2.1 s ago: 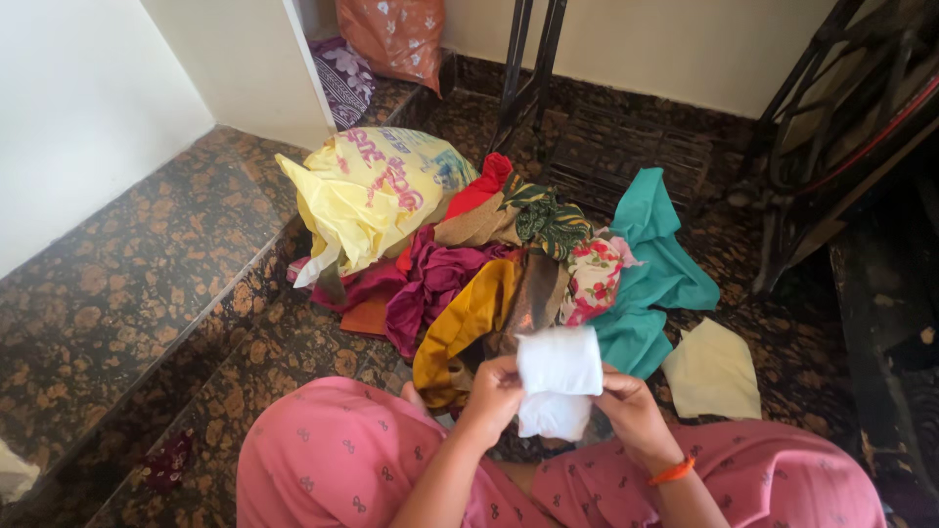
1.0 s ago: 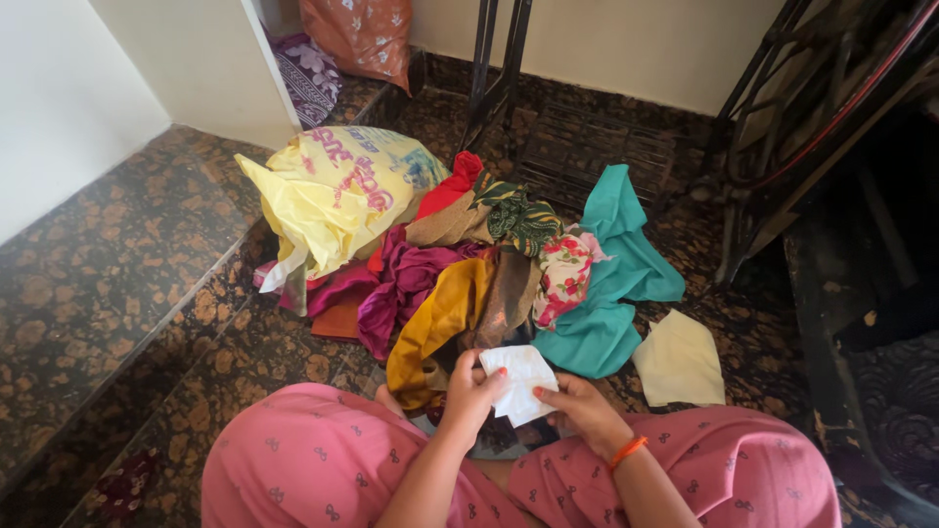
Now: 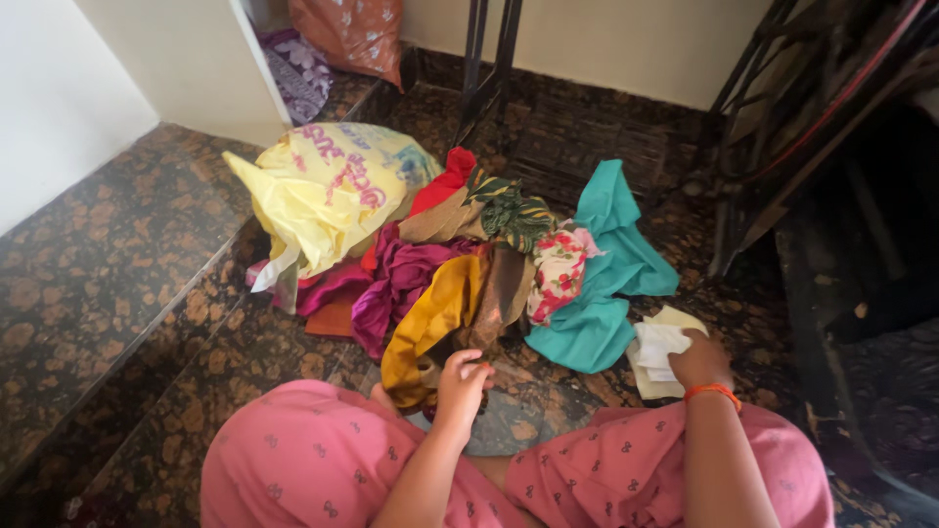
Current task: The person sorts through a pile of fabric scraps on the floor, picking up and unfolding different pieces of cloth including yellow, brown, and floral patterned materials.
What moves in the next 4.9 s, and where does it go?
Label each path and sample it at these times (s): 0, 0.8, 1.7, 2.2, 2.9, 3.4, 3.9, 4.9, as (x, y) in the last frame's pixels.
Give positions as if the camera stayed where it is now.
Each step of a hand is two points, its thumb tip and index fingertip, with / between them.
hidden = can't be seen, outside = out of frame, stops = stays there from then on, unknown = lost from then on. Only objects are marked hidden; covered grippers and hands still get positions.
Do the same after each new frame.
mustard yellow satin cloth: (434, 320) (434, 320) (452, 306) (525, 356) (506, 373) (524, 375) (512, 348) (695, 210)
dark brown shiny cloth: (503, 293) (498, 302) (499, 319) (515, 284) (519, 296) (519, 296) (509, 312) (500, 321)
beige cloth scrap: hidden hidden hidden (444, 388) (400, 373) stops
left hand: (482, 369)/(479, 354) (492, 379)/(489, 360) (447, 357)/(402, 332) (554, 445)/(563, 432) (490, 365)/(489, 360) (514, 401)/(522, 396) (530, 438)/(534, 429) (483, 391)/(476, 380)
right hand: (670, 358)/(686, 333) (585, 365)/(579, 347) (582, 369)/(573, 357) (559, 373)/(556, 357) (521, 404)/(511, 391) (557, 364)/(540, 358) (533, 366)/(542, 354) (783, 172)/(780, 146)

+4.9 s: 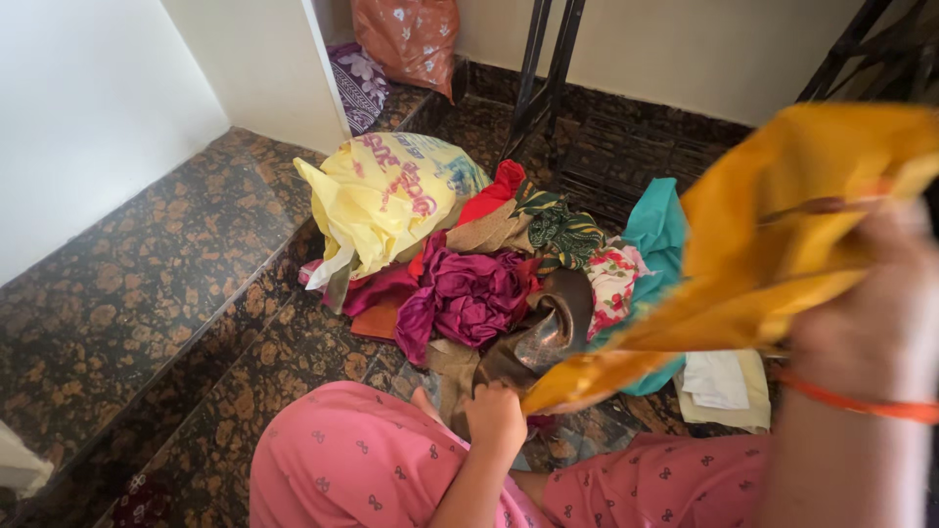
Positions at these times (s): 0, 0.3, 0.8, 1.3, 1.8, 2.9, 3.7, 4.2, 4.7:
mustard yellow satin cloth: (763, 235) (881, 254) (528, 304) (540, 338) (562, 347) (600, 331) (596, 341) (603, 331) (582, 345)
dark brown shiny cloth: (540, 334) (498, 369) stops
left hand: (519, 403)/(513, 392) (504, 349)/(497, 337) (554, 386)/(557, 370) (494, 352)/(521, 350) (566, 411)/(559, 383) (568, 334)/(568, 286) (566, 292)/(563, 283) (558, 278)/(553, 274) (551, 306)/(548, 299)
right hand: (866, 201)/(863, 174) (874, 198)/(879, 167) (555, 274)/(535, 250) (608, 379)/(604, 371) (588, 397)/(576, 394) (629, 335)/(636, 300) (610, 368)/(664, 270) (634, 360)/(661, 290) (606, 381)/(619, 362)

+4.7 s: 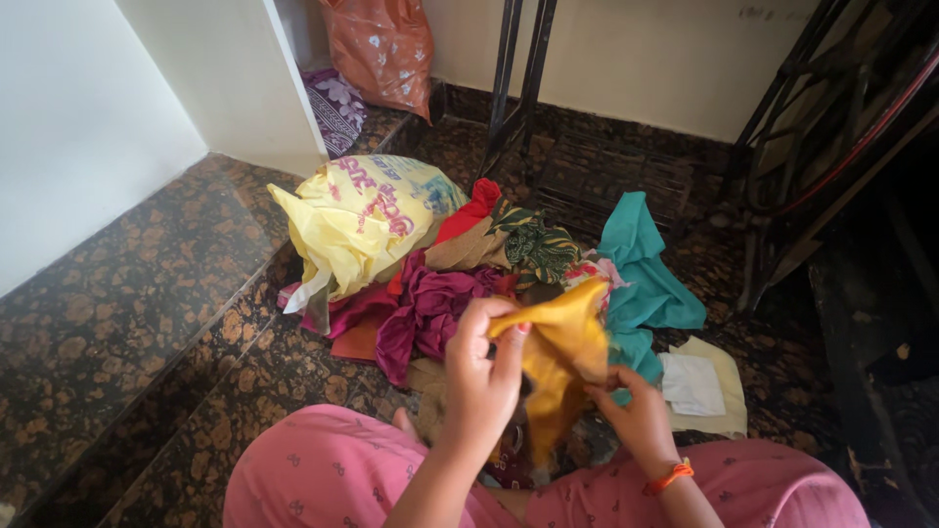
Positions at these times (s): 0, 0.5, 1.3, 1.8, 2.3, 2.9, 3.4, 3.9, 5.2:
mustard yellow satin cloth: (560, 356) (577, 382) (555, 375) (539, 373) (544, 374) (543, 370) (557, 361) (555, 368) (549, 415)
left hand: (523, 320)/(519, 314) (559, 357)/(557, 337) (536, 396)/(540, 390) (533, 402)/(537, 394) (530, 396)/(533, 388) (531, 395)/(508, 360) (535, 390)/(533, 341) (518, 397)/(518, 383) (531, 419)/(529, 389)
right hand: (589, 390)/(601, 371) (589, 377)/(591, 323) (597, 322)/(569, 324) (574, 396)/(561, 388) (574, 400)/(578, 379) (578, 399)/(590, 368) (600, 387)/(598, 355) (607, 402)/(607, 389) (580, 402)/(561, 388)

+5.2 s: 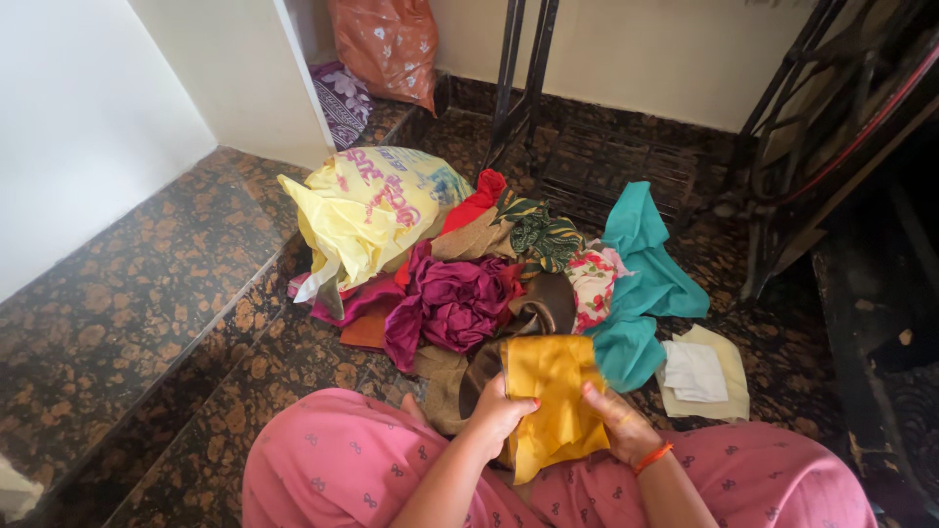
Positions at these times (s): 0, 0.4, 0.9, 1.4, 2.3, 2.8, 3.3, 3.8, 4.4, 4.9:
mustard yellow satin cloth: (555, 399) (558, 396) (557, 398) (567, 408) (536, 354) (569, 380) (554, 389) (560, 400) (552, 391) (627, 341)
left hand: (537, 402)/(535, 374) (535, 396)/(534, 376) (526, 382)/(531, 372) (521, 375)/(533, 366) (524, 373)/(518, 350) (544, 380)/(540, 371) (542, 394)/(538, 382) (522, 384)/(524, 387) (529, 392)/(518, 370) (520, 389)/(514, 372)
right hand: (586, 385)/(567, 373) (571, 395)/(567, 370) (580, 396)/(567, 374) (595, 388)/(596, 405) (609, 371)/(577, 369) (580, 388)/(573, 375) (569, 399)/(559, 385) (585, 396)/(588, 404) (596, 386)/(579, 377) (649, 353)/(649, 346)

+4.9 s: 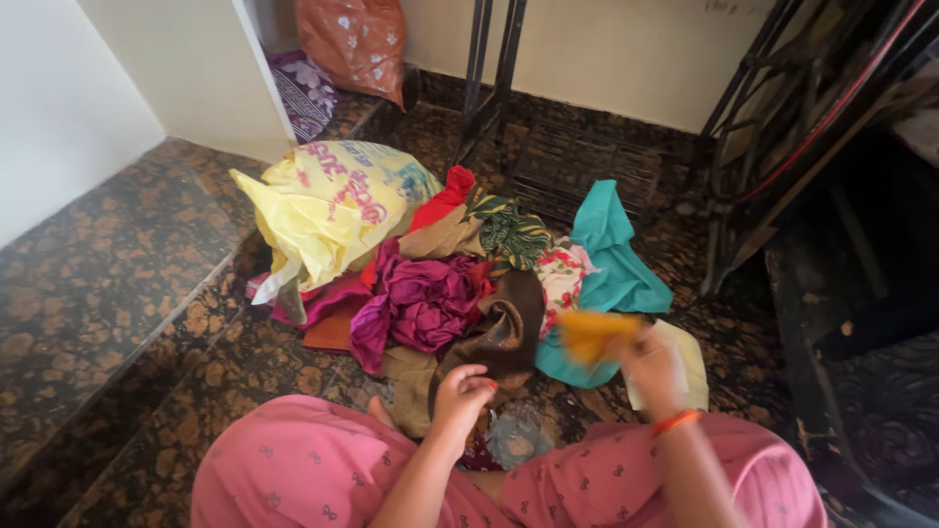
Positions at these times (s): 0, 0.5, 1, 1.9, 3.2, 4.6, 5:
mustard yellow satin cloth: (596, 336) (683, 320) (661, 359) (681, 361) (668, 369) (666, 352) (661, 357)
cream folded cloth: (685, 367) (685, 367) (685, 367) (685, 346) (702, 367) (643, 391) (643, 391)
right hand: (616, 347)/(617, 340) (688, 339)/(692, 331) (680, 359)/(674, 347) (617, 372)/(620, 334) (694, 327)/(689, 320) (680, 360)/(699, 355) (647, 357)/(660, 354)

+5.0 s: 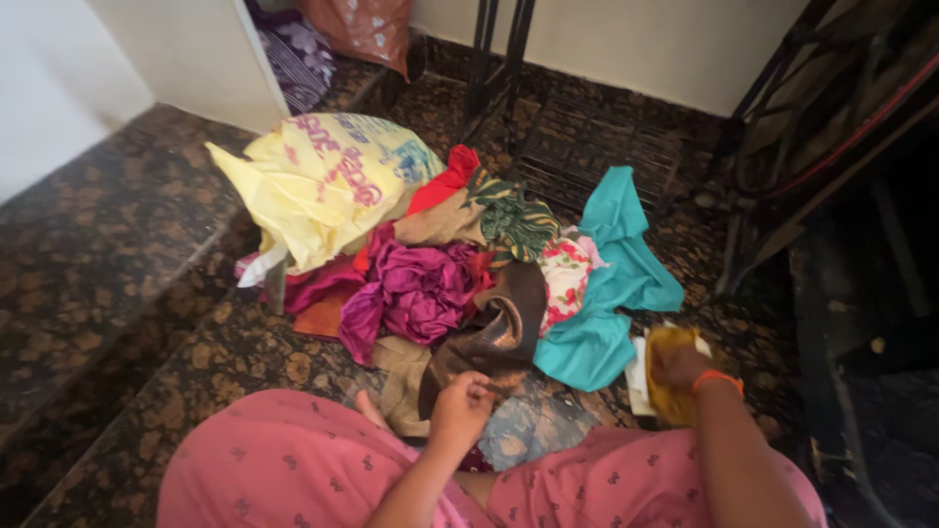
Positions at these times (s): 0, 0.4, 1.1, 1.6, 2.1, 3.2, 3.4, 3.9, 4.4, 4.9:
mustard yellow satin cloth: (672, 374) (687, 399) (687, 399) (687, 399) (687, 399) (687, 399) (687, 399) (687, 399) (687, 399) hidden
beige cloth scrap: (401, 378) (401, 378) (401, 378) (401, 378) (401, 378) (483, 368) (461, 349) (445, 325) (456, 338) (574, 231)
maroon dotted fabric scrap: (474, 461) (474, 461) (477, 455) (490, 407) (485, 379) (495, 424) (500, 424) (489, 420) (469, 461) (469, 461)
left hand: (489, 397)/(485, 382) (461, 372)/(460, 357) (455, 401)/(453, 389) (485, 391)/(486, 373) (477, 377)/(467, 348) (457, 353)/(465, 356) (409, 325)/(426, 317) (363, 318)/(378, 287) (409, 332)/(428, 300) (447, 348)/(459, 321)
right hand: (653, 364)/(667, 361) (640, 339)/(649, 328) (528, 403)/(532, 395) (507, 417)/(518, 385) (499, 428)/(493, 393) (516, 426)/(523, 394) (524, 423)/(527, 398) (520, 407)/(527, 373) (498, 390)/(502, 365) (647, 232)/(609, 197)

